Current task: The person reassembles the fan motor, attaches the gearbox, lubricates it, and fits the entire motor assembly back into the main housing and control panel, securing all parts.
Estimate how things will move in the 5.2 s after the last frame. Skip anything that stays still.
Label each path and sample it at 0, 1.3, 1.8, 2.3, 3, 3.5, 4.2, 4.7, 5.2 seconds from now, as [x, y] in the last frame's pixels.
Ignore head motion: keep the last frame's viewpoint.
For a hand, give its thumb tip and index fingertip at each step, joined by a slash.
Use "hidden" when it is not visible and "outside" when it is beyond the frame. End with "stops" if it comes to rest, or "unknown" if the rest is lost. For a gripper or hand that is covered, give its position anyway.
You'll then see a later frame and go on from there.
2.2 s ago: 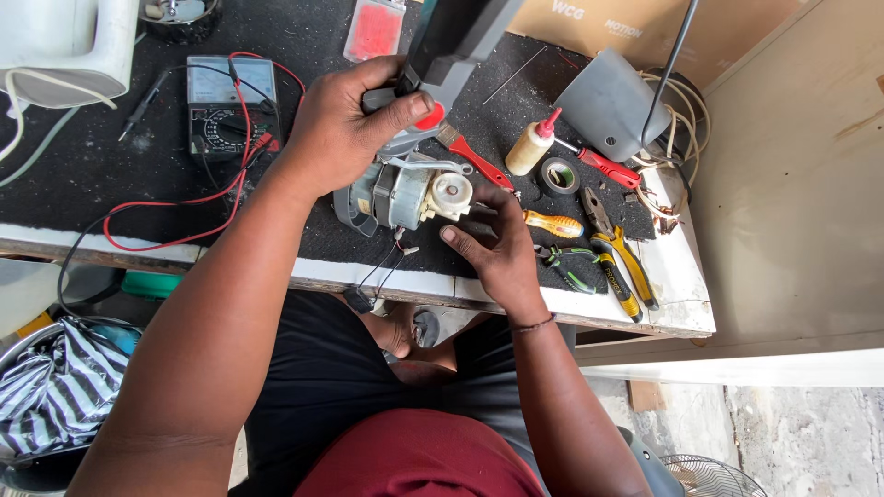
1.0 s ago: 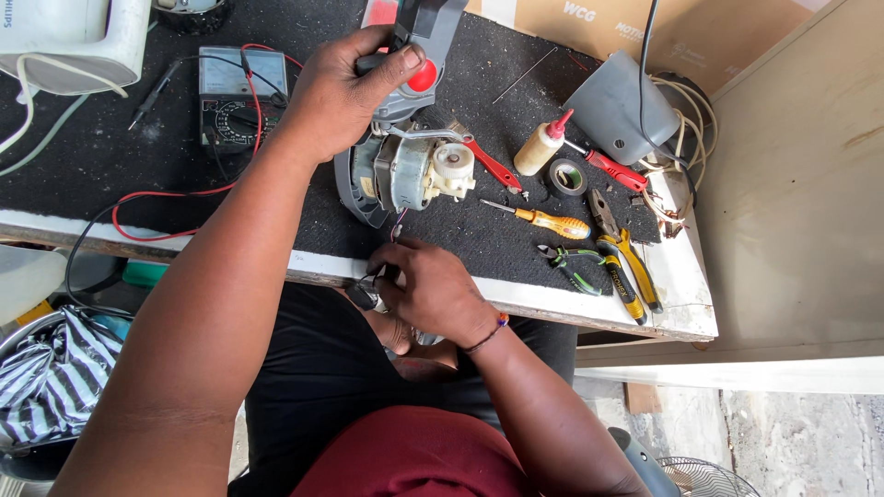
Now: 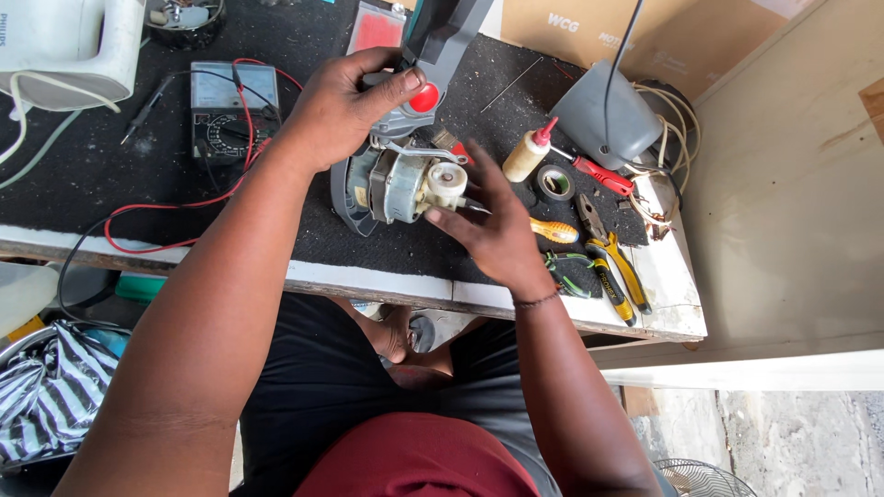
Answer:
fan motor assembly with grey stand: [407, 166] [412, 187] [402, 190] [405, 191] [405, 169] [418, 175] [420, 184] [411, 186] [399, 166]
small black capacitor with wires: hidden hidden [469, 261] [393, 261] [402, 200] [407, 194] [397, 193] [384, 195] [383, 182]
yellow-handled screwdriver: [550, 229] [550, 229] [550, 229] [550, 229] [550, 229] [550, 229] [500, 236] [531, 230] [531, 230]
left hand: [418, 80]/[424, 76] [410, 262]/[425, 155] [393, 262]/[406, 163] [387, 219]/[406, 163] [381, 221]/[393, 176] [395, 202]/[402, 180] [381, 199]/[392, 179] [379, 200]/[387, 166] [384, 190]/[385, 158]
right hand: [429, 215]/[465, 143] [443, 189]/[419, 195] [454, 271]/[465, 250] [413, 265]/[407, 242] [419, 211]/[423, 194] [520, 199]/[522, 189] [502, 258]/[488, 228] [520, 213]/[521, 206] [494, 203]/[499, 190]

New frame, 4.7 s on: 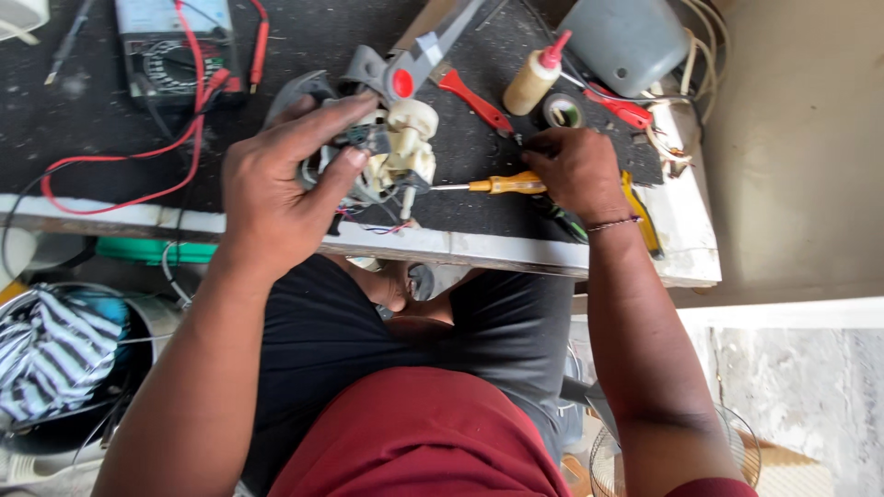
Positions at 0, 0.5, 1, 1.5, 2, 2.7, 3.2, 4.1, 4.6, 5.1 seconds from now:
fan motor assembly with grey stand: [398, 127] [381, 102] [381, 102] [381, 102] [381, 102] [381, 102] [381, 102] [381, 102] [387, 98] [393, 103]
small black capacitor with wires: [363, 139] [364, 123] [377, 139] [391, 147] [383, 148] [376, 144] [373, 150] [383, 143] [402, 146] [401, 154]
left hand: [359, 146]/[367, 102] [366, 133]/[364, 92] [377, 162]/[379, 123] [375, 150]/[393, 102] [370, 155]/[392, 124] [367, 148]/[401, 124] [365, 156]/[386, 162] [374, 151]/[389, 112] [396, 142]/[429, 125] [388, 190]/[427, 120]
right hand: [526, 155]/[527, 147] [499, 146]/[505, 129] [398, 156]/[396, 134] [420, 154]/[433, 144] [425, 155]/[414, 131] [393, 155]/[391, 143] [384, 157]/[370, 124] [404, 154]/[412, 148] [411, 161]/[417, 151] [409, 165]/[412, 155]

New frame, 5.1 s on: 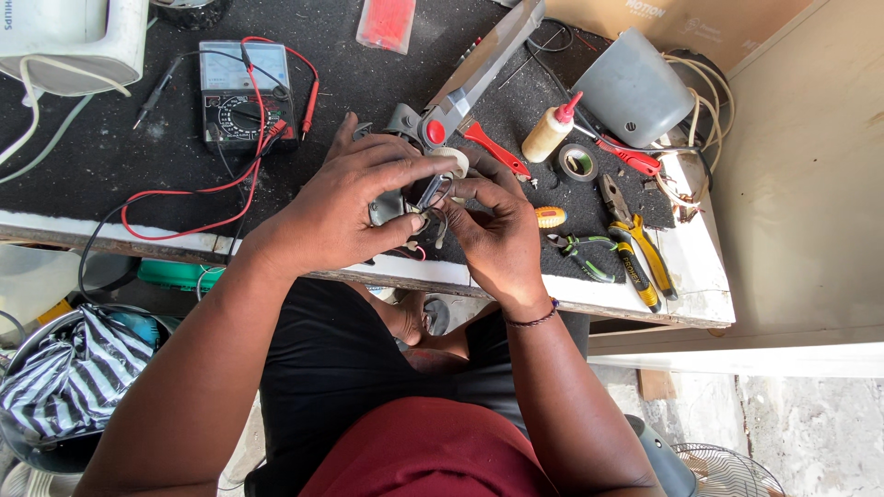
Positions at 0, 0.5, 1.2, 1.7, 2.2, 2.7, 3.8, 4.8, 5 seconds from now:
fan motor assembly with grey stand: [425, 149] [423, 152] [434, 160] [443, 162] [443, 162] [438, 159] [413, 158] [398, 150] [394, 152]
yellow-handled screwdriver: [547, 217] [547, 217] [526, 220] [607, 219] [585, 217] [565, 217] [538, 213] stops
left hand: [417, 223]/[453, 163] [418, 228]/[439, 169] [412, 221]/[432, 158] [417, 222]/[428, 166] [419, 224]/[442, 171] [417, 223]/[440, 168] [438, 224]/[438, 172] stops
right hand: [436, 201]/[439, 193] [438, 202]/[436, 190] [534, 237]/[520, 207] [607, 240]/[621, 211] [581, 224]/[627, 211] [559, 224]/[599, 212] [562, 219]/[589, 205] [575, 211]/[599, 197] [573, 211]/[596, 196]

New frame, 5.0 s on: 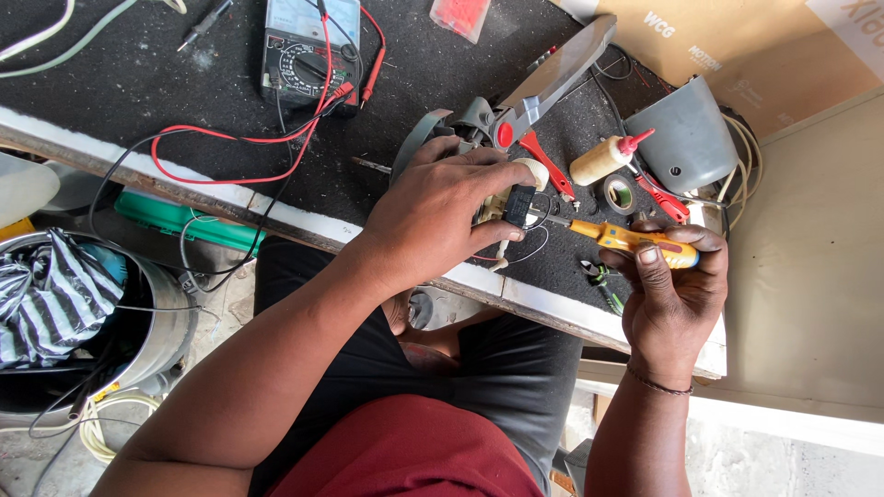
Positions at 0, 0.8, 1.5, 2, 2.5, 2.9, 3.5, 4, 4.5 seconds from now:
fan motor assembly with grey stand: [490, 149] [488, 151] [489, 150] [492, 150] [516, 158] [526, 165] stops
small black capacitor with wires: [519, 204] [530, 222] [530, 220] [519, 213] [508, 190] stops
yellow-handled screwdriver: [622, 240] [623, 245] [629, 248] [633, 251] [636, 225] [650, 227] [656, 232] [642, 244] [643, 233]
left hand: [515, 238]/[529, 187] [520, 254]/[541, 203] [523, 252]/[543, 201] [508, 249]/[533, 196] [500, 223]/[523, 167] [499, 223]/[523, 167] [504, 218]/[536, 172] stops
right hand: [645, 248]/[672, 239] [649, 252]/[664, 246] [652, 258]/[676, 249] [667, 278]/[704, 223] [666, 239]/[762, 194] [684, 245]/[768, 189] [688, 257]/[775, 196] [666, 254]/[748, 215] [655, 246]/[759, 201]

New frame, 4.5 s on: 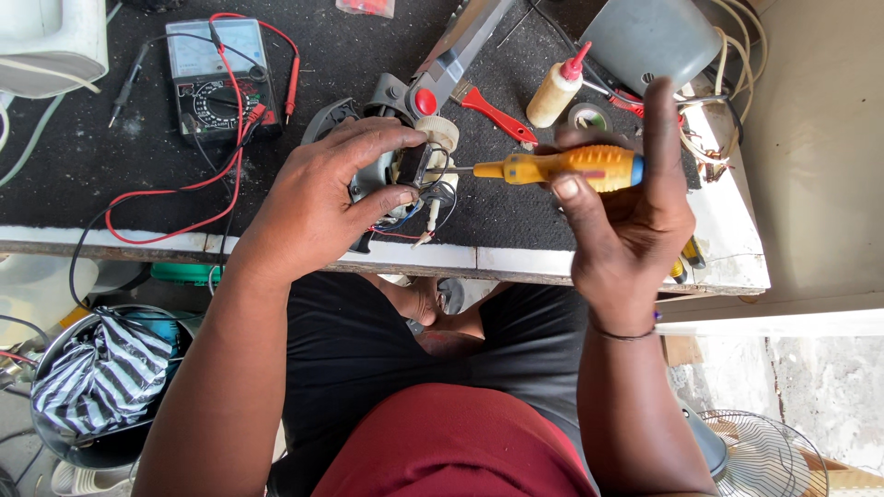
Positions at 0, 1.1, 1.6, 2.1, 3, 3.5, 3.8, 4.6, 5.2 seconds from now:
yellow-handled screwdriver: [550, 167] [592, 190] [602, 189] [611, 179] [600, 184] [593, 187] [576, 188] [541, 190] [625, 153]
left hand: [411, 195]/[421, 137] [410, 194]/[422, 138] [410, 192]/[422, 137] [410, 193]/[421, 139] [408, 183]/[427, 135] [403, 178]/[429, 140] [402, 170]/[433, 141] [406, 190]/[429, 151] [413, 199]/[428, 153]
right hand: [565, 177]/[665, 91] [567, 186]/[645, 128] [570, 195]/[638, 132] [590, 188]/[651, 108] [583, 194]/[652, 101] [573, 189]/[641, 113] [565, 196]/[644, 105] [569, 182]/[622, 124] [649, 150]/[671, 135]

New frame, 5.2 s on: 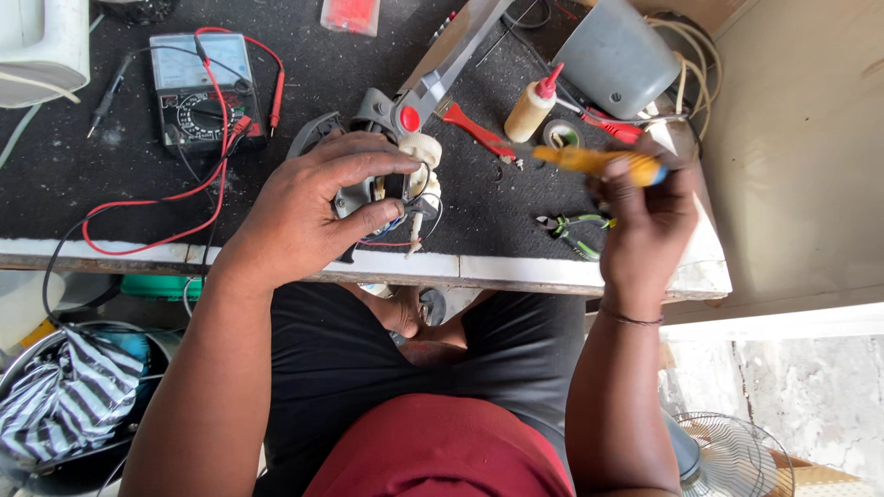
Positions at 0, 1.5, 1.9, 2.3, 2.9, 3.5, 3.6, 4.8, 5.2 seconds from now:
fan motor assembly with grey stand: [405, 145] [376, 167] [375, 166] [384, 168] [389, 175] [391, 182] [391, 180] [428, 158] [436, 149]
small black capacitor with wires: [396, 185] [398, 179] [398, 179] [413, 185] [423, 187] [435, 225] [442, 221] [441, 216] hidden
yellow-handled screwdriver: [594, 163] [503, 188] [503, 188] [503, 188] [503, 188] [503, 188] [503, 188] hidden hidden
left hand: [400, 208]/[414, 164] [329, 155]/[331, 125] [341, 96]/[348, 72] [423, 134]/[361, 119] [420, 147]/[379, 115] [408, 118]/[377, 71] [411, 119]/[386, 68] [428, 138]/[423, 71] [435, 126]/[424, 33]
right hand: [618, 164]/[637, 150] [523, 169]/[524, 159] [523, 149]/[498, 151] [412, 181]/[411, 171] [396, 201]/[416, 194] [418, 236]/[431, 173] [422, 237]/[434, 168] [446, 134]/[438, 128] [467, 162]/[464, 142]

